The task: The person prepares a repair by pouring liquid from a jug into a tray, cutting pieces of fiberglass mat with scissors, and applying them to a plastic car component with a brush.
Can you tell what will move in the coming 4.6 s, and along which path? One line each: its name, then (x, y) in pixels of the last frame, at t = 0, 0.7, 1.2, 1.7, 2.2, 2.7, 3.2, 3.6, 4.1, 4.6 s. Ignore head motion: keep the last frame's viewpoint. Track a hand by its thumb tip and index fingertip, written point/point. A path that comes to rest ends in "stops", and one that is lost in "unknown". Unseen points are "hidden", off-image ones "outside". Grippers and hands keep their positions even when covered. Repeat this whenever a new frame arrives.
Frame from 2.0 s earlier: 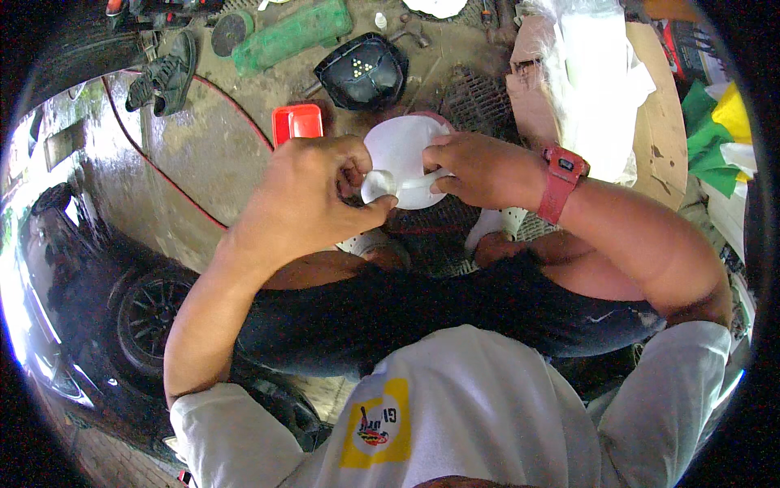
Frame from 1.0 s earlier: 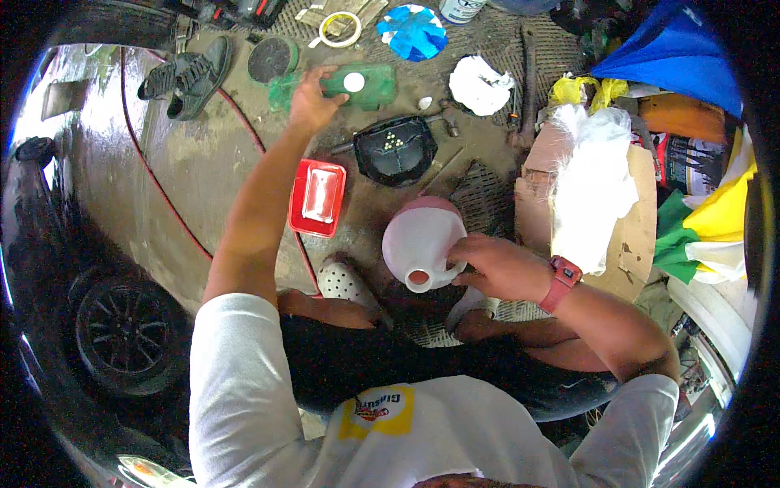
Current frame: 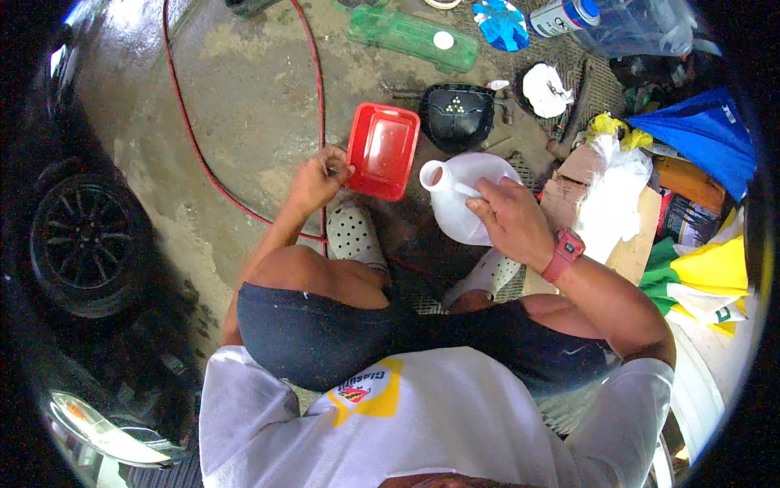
white plastic jug: (473, 198) (486, 208) (496, 210) stops
red plastic tray: (381, 151) (408, 169) (413, 173) (415, 175) (416, 176) (419, 178) (417, 178) (417, 177) (414, 181) (412, 187)
left hand: (350, 169)/(345, 164) (380, 191)/(374, 181) (383, 192)/(378, 182) (387, 193)/(382, 183) (388, 194)/(384, 186) (389, 197)/(385, 187) (388, 196)/(385, 188) (387, 195)/(384, 189) (385, 198)/(382, 191) (383, 205)/(381, 195)

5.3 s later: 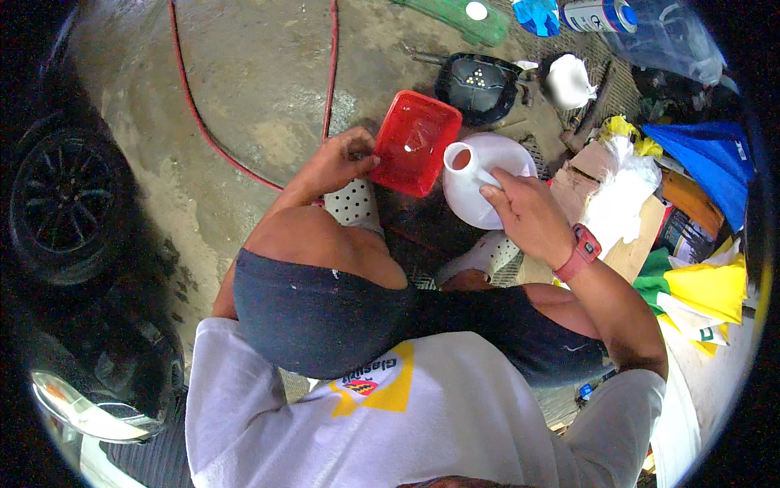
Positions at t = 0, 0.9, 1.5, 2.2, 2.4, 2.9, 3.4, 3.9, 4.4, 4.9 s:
white plastic jug: (489, 179) (464, 178) (480, 181) (511, 201) (511, 200) (513, 197) (512, 199) (513, 200) (513, 202) (505, 197)
red plastic tray: (416, 143) (384, 113) (398, 120) (431, 150) (429, 153) stops
left hand: (376, 162)/(373, 154) (358, 138)/(352, 133) (366, 147)/(361, 141) (391, 168)/(389, 158) (392, 170)/(390, 160) stops
right hand: (485, 190)/(488, 180) (475, 211)/(478, 191) (474, 208)/(482, 195) (486, 190)/(498, 195) stops

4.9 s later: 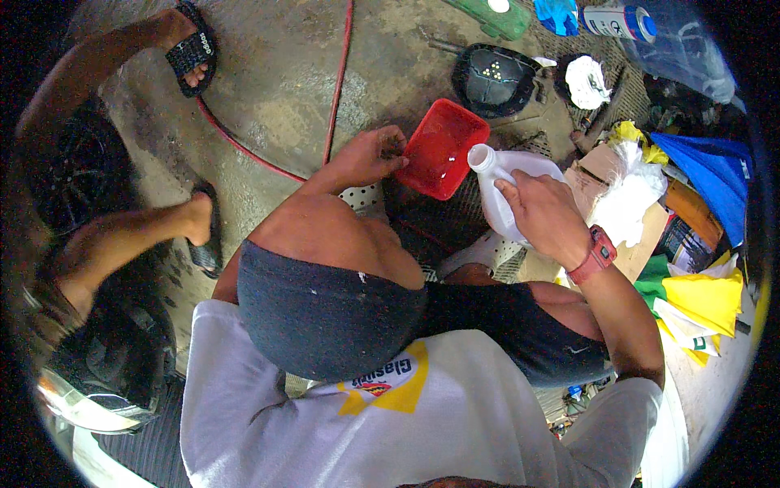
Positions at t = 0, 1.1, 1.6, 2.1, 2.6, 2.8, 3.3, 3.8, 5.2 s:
white plastic jug: (519, 193) (479, 165) (487, 172) (479, 165) (484, 169) (490, 169) (489, 167) (487, 164) (668, 137)
white jug cap: (498, 4) (498, 4) (498, 4) (491, 4) (556, 157) (548, 208) (529, 202) (526, 200) hidden
red plastic tray: (441, 149) (403, 98) (417, 93) stops
left hand: (405, 162)/(402, 151) (369, 117)/(364, 111) (458, 14)/outside (484, 12)/outside (524, 163)/(544, 139) (513, 207)/(531, 189) (501, 208)/(531, 190) (497, 211)/(521, 201) unknown
right hand: (502, 186)/(515, 190) (500, 205)/(499, 190) (516, 226)/(512, 209) (503, 219)/(496, 203) (508, 220)/(503, 203) (510, 217)/(510, 201) (508, 214)/(507, 199) (510, 210)/(508, 199) (709, 158)/(693, 158)

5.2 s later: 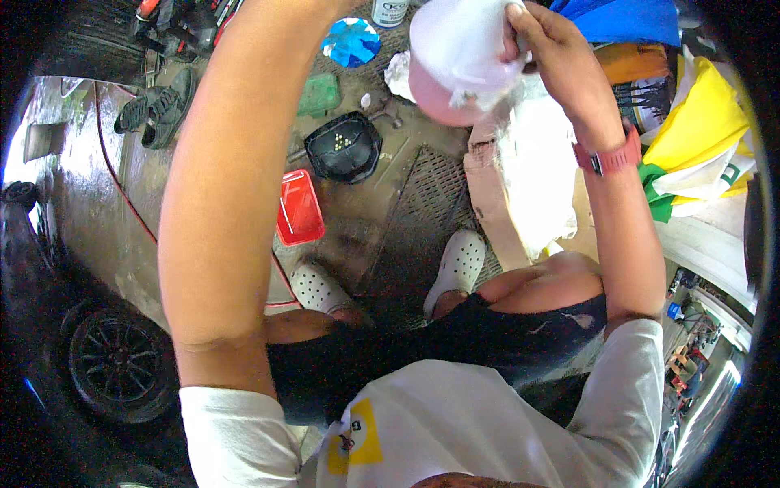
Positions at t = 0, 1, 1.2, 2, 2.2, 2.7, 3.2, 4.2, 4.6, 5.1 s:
white plastic jug: (467, 55) (452, 24) (449, 27) (446, 26) (430, 18) (449, 28) stops
left hand: outside outside outside outside outside (508, 154)/(526, 138) (507, 195)/(518, 195) (488, 40)/(486, 30) (265, 66)/(263, 56) (282, 222)/(280, 221)
right hand: (504, 18)/(504, 38) (464, 10)/(468, 12) (499, 26)/(500, 21) (596, 150)/(596, 144) (581, 175)/(586, 167) (587, 172)/(588, 166) (538, 220)/(562, 202) (571, 199)/(566, 205) (575, 193)/(588, 179) (472, 105)/(471, 84)

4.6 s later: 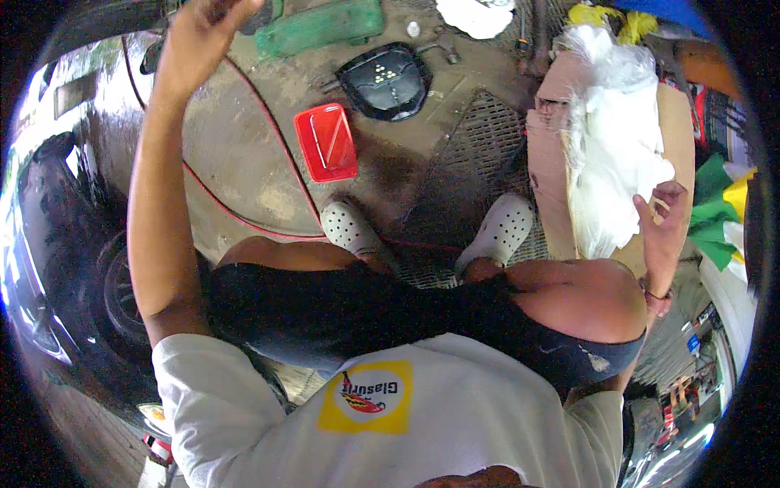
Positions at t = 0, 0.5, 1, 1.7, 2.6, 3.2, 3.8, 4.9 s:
white plastic jug: outside outside outside outside outside (405, 145) (367, 172) (364, 180)
white jug cap: hidden hidden hidden hidden hidden (183, 172) (252, 176) (261, 185)
red plastic tray: (325, 143) (339, 137) (321, 141) (339, 142) (316, 170) stops
left hand: (263, 1)/outside (316, 153)/(315, 152) (299, 162)/(295, 162) (323, 165)/(320, 164) (203, 128)/(190, 95) (260, 148)/(255, 105) (279, 164)/(273, 144) (277, 164)/(264, 167)
right hand: (645, 195)/(664, 185) (541, 55)/(542, 28) (495, 115)/(494, 93) (501, 117)/(501, 95) unknown

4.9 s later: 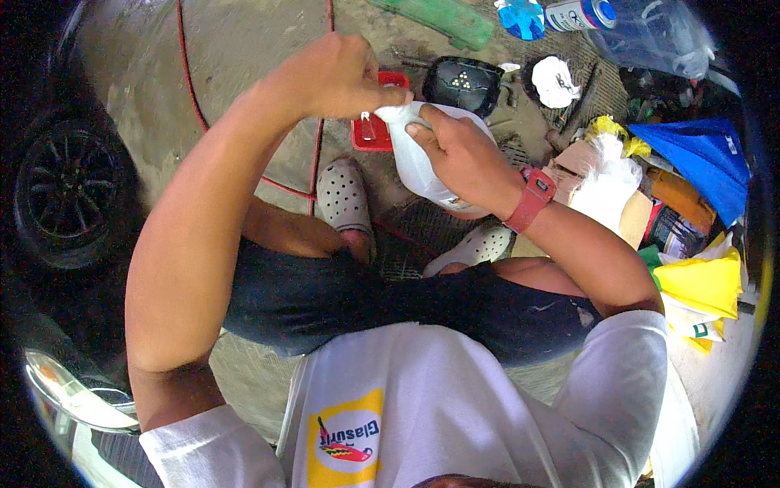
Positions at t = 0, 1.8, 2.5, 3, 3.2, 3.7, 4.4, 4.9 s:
white plastic jug: (441, 159) (444, 168) (437, 165) (429, 168) (439, 173) (493, 176) (552, 150) (569, 156)
white jug cap: (389, 106) hidden hidden (400, 117) (400, 126) (467, 109) (538, 76) (559, 92)
left hand: (399, 98)/(358, 91) (397, 32)/(393, 28) (400, 53)/(384, 40) (391, 137)/(386, 97) (390, 138)/(371, 97) (463, 129)/(482, 101) (538, 71)/(517, 43) (560, 96)/(566, 77)
right hand: (410, 129)/(420, 123) (418, 133)/(427, 129) (415, 132)/(428, 128) (413, 162)/(417, 147) (408, 168)/(421, 155) (450, 176)/(465, 144) (516, 141)/(528, 103) (535, 142)/(540, 112)

